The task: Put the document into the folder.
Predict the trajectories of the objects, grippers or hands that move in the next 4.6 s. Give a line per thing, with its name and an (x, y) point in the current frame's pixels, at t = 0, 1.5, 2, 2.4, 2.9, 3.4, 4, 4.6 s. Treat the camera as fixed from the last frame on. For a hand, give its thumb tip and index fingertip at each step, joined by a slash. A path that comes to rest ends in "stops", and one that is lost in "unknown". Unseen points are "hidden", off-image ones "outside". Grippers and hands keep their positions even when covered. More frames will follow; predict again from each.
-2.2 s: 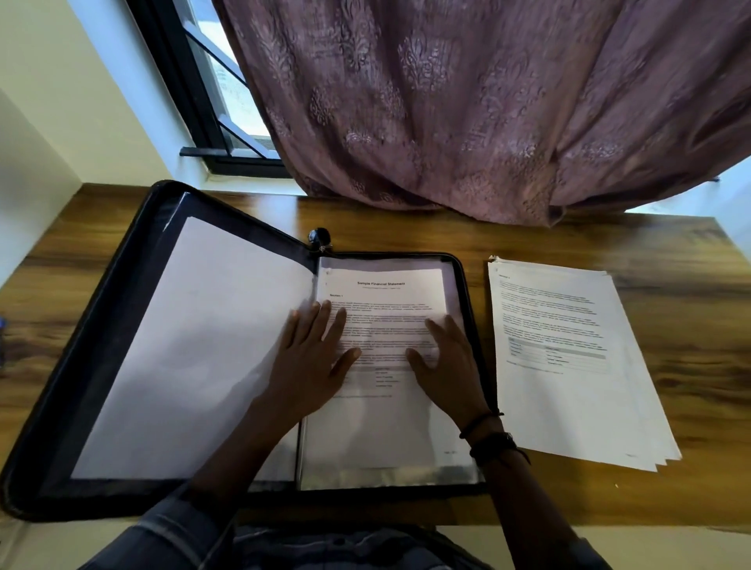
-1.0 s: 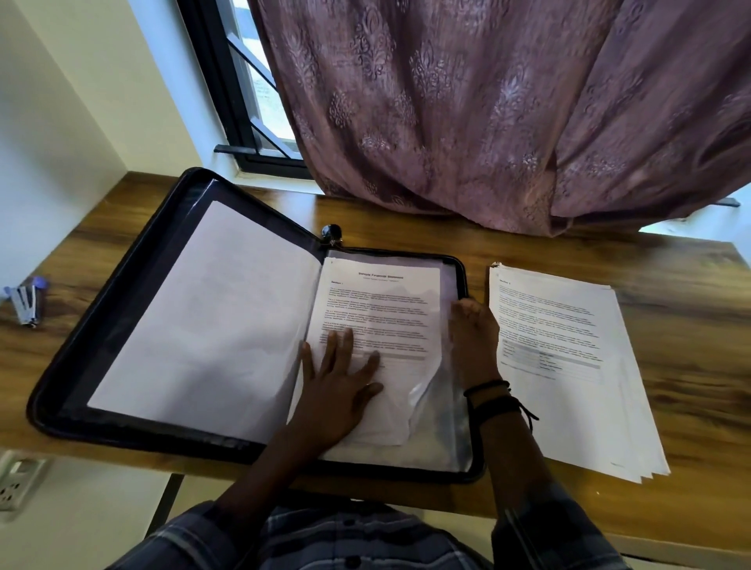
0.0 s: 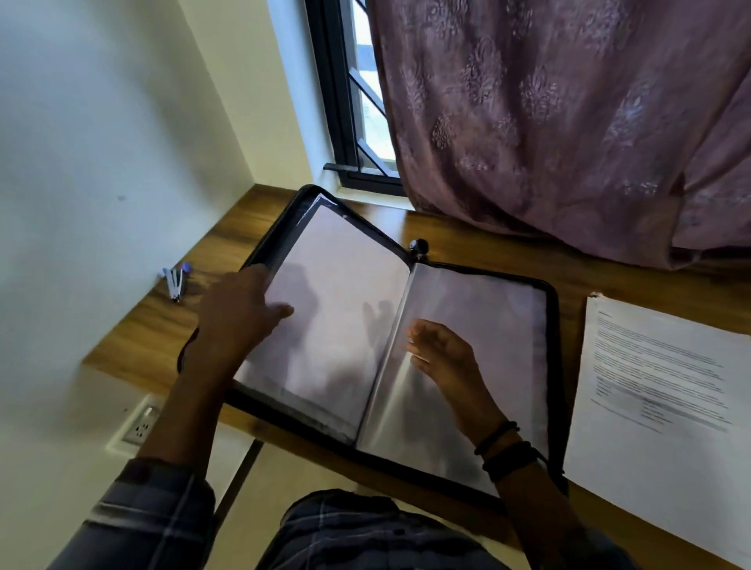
plastic sleeve with financial statement: (323, 317) (307, 319) stops
education transcript document: hidden hidden hidden hidden (653, 368) (653, 368) (695, 424) (694, 427)
stack of printed sheets: (663, 417) (576, 410) (625, 421) (645, 426) (673, 443) (746, 481) outside outside
left hand: (295, 305)/(265, 289) (559, 391)/(554, 371) (614, 398)/(573, 363) (667, 402)/(655, 370) (700, 416)/(710, 382) (625, 394)/(591, 353) (615, 382)/(604, 368) (626, 376)/(606, 368)
right hand: (412, 333)/(409, 322) (673, 439)/(714, 422) (693, 454)/(750, 442) (710, 455)/outside (749, 438)/outside outside outside (719, 442)/(733, 418)

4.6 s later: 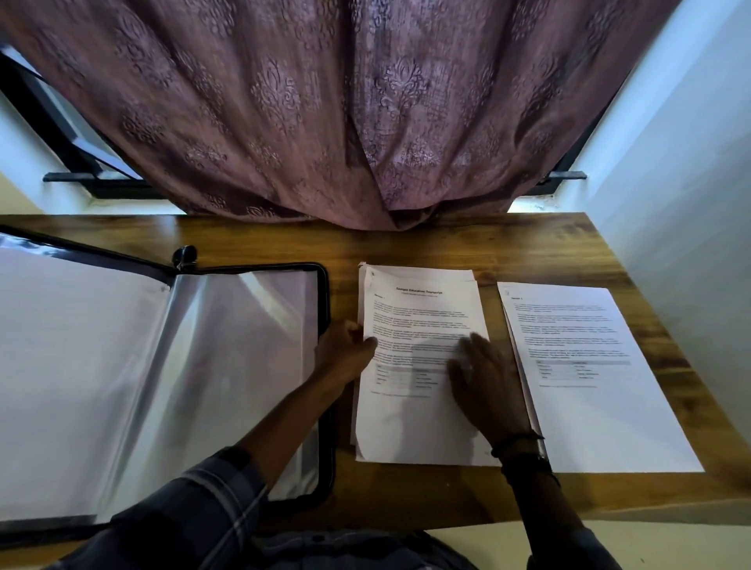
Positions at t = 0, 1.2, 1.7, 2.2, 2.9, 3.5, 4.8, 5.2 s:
clear plastic sleeve: (223, 385) (223, 385) (223, 385) (241, 385) (229, 381) (217, 367) (228, 373) (235, 376)
education transcript document: (425, 362) (316, 290) (206, 194) (154, 143) (172, 150) (170, 158) (238, 201) (257, 206)
left hand: (376, 336)/(364, 332) (272, 300)/(274, 280) (156, 281)/(161, 287) (212, 303)/(217, 294) (213, 296)/(216, 274) (215, 263)/(213, 268) (253, 265)/(247, 272) (250, 269)/(244, 275)
right hand: (453, 365)/(462, 341) (362, 325)/(357, 297) (250, 228)/(268, 215) (211, 178)/(223, 180) (214, 188)/(225, 181) (210, 189)/(220, 178) (270, 219)/(277, 211) (288, 234)/(293, 220)

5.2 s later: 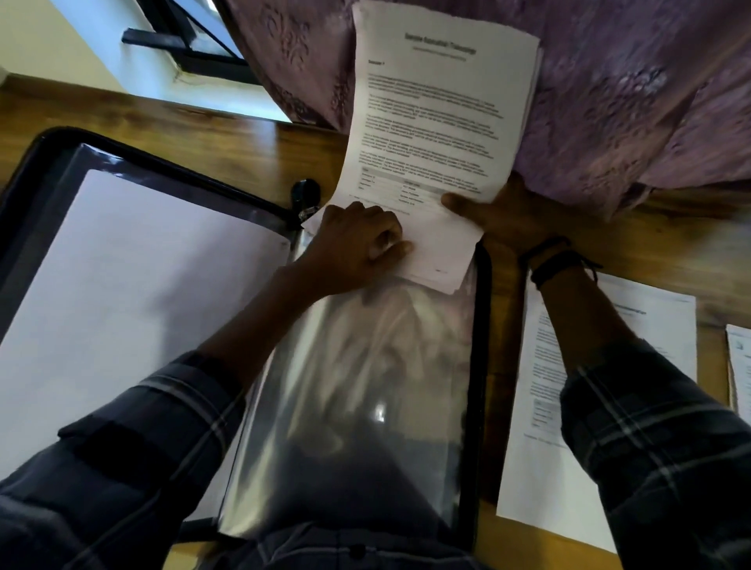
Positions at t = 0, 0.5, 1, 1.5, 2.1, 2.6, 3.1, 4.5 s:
clear plastic sleeve: (364, 388) (364, 384) (366, 382) (364, 383) (355, 395) (359, 414) (331, 426) (132, 345)
education transcript document: (425, 153) (391, 184) (395, 236) (369, 331) (351, 397) (354, 414) (326, 425) (132, 346)
left hand: (395, 245)/(379, 245) (349, 236)/(334, 237) (375, 244)/(362, 247) (375, 246)/(367, 246) (370, 265)/(364, 232) (393, 400)/(373, 335) (414, 407)/(379, 401) (573, 408)/(546, 363)
right hand: (451, 199)/(459, 173) (431, 222)/(431, 186) (437, 214)/(437, 187) (409, 234)/(412, 221) (386, 258)/(396, 277) (434, 310)/(489, 263) (432, 314)/(417, 306) (615, 471)/(651, 419)

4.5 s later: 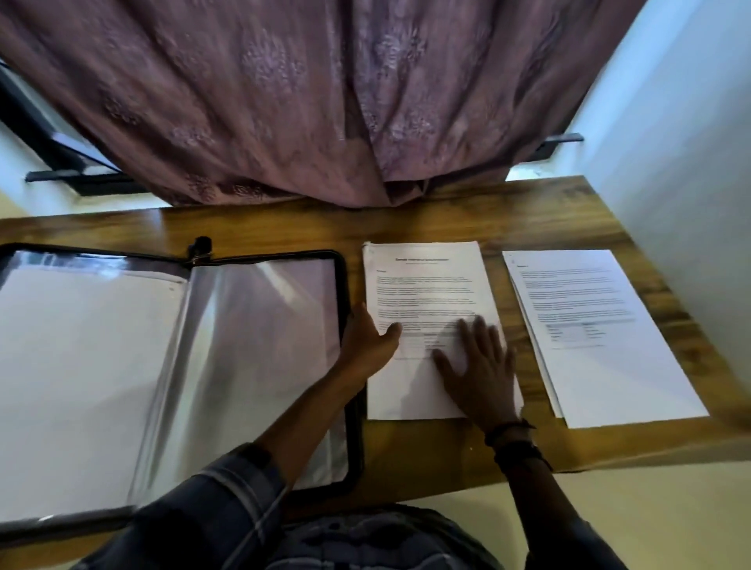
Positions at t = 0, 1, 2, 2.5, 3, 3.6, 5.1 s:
clear plastic sleeve: (256, 370) (256, 370) (256, 370) (262, 367) (260, 369) (255, 363) (269, 361)
internship document: (434, 327) (366, 283) (212, 164) (195, 138) (191, 151) (200, 158) (267, 219)
left hand: (400, 322)/(382, 304) (328, 301)/(327, 275) (160, 250)/(147, 260) (236, 276)/(242, 257) (233, 278)/(236, 268) (228, 257)/(232, 258) (226, 256)/(216, 261)
right hand: (438, 353)/(464, 319) (405, 325)/(405, 299) (259, 204)/(265, 185) (238, 174)/(247, 166) (225, 187)/(233, 176) (229, 194)/(239, 184) (297, 233)/(295, 219)

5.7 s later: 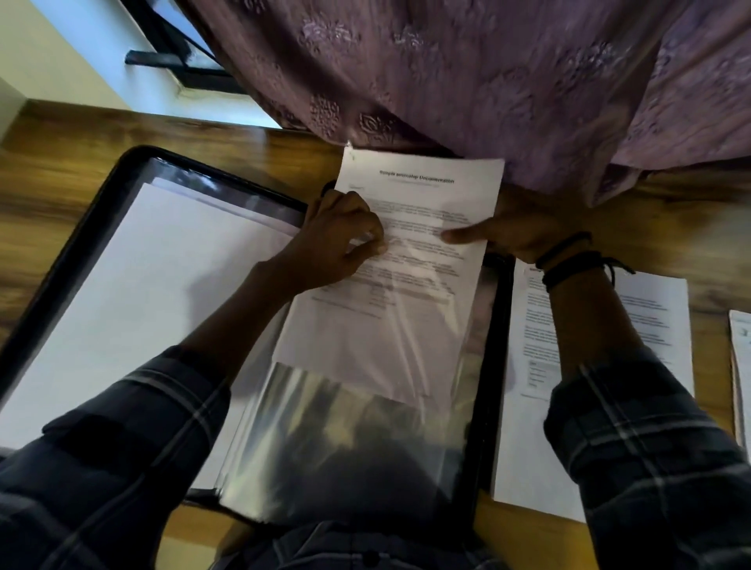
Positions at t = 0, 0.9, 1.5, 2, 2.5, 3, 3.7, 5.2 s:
clear plastic sleeve: (370, 370) (359, 387) stops
internship document: (390, 273) (357, 385) stops
stack of printed sheets: (596, 382) (596, 382) (596, 382) (596, 382) (596, 382) (596, 382) (578, 386) outside
small blue and silver stapler: outside outside outside outside (123, 284) (526, 402) (544, 359) (727, 216)
left hand: (381, 245)/(374, 240) (345, 286)/(338, 242) (5, 300)/outside outside (134, 319)/(123, 318) (556, 426)/(544, 393) (562, 376)/(525, 337) outside
right hand: (441, 221)/(439, 195) (375, 257)/(386, 248) (149, 354)/(178, 281) (113, 330)/(155, 267) (388, 340)/(455, 310) outside outside outside

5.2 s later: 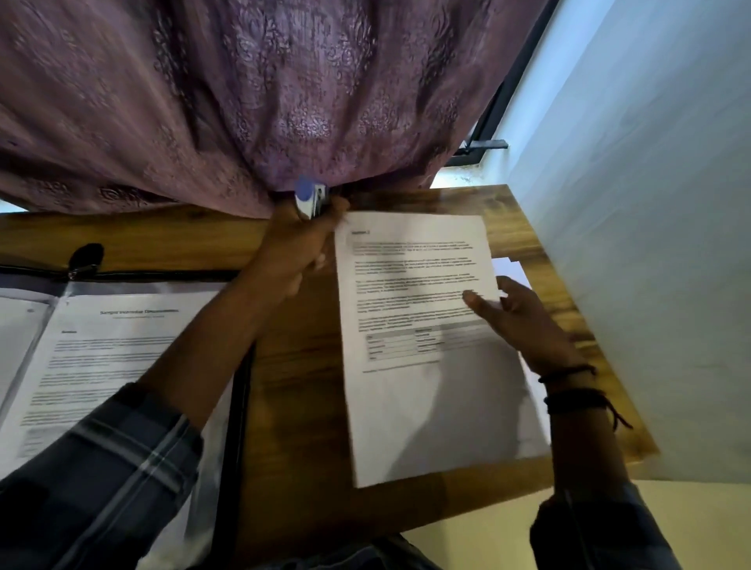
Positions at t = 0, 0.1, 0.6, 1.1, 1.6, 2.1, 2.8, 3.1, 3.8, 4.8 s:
stack of printed sheets: (522, 323) (522, 323) (534, 357) (448, 356) (402, 329) (374, 305) (382, 368) (400, 372) (397, 378) (401, 389)
stack of printed sheets: (428, 341) (460, 347) (459, 350) (440, 355) (401, 318) (379, 292) (387, 358) (405, 359) (403, 364) (411, 374)
small blue and silver stapler: (310, 200) (345, 250) (398, 310) (386, 314) (306, 315) (248, 315) (235, 371) (260, 412) (318, 493) (309, 487)
left hand: (346, 209)/(341, 225) (367, 249)/(365, 258) (407, 312)/(405, 324) (395, 317)/(385, 326) (338, 302)/(337, 291) (293, 294)/(293, 289) (282, 358)/(274, 366) (308, 378)/(310, 382) (297, 376)/(305, 387) (322, 423)/(311, 413)
right hand: (470, 298)/(468, 287) (487, 305)/(492, 297) (492, 310)/(532, 319) (456, 328)/(483, 325) (452, 312)/(460, 290) (425, 330)/(433, 309) (457, 342)/(467, 311) (331, 409)/(349, 389) (323, 514)/(323, 502) (331, 430)/(299, 437)

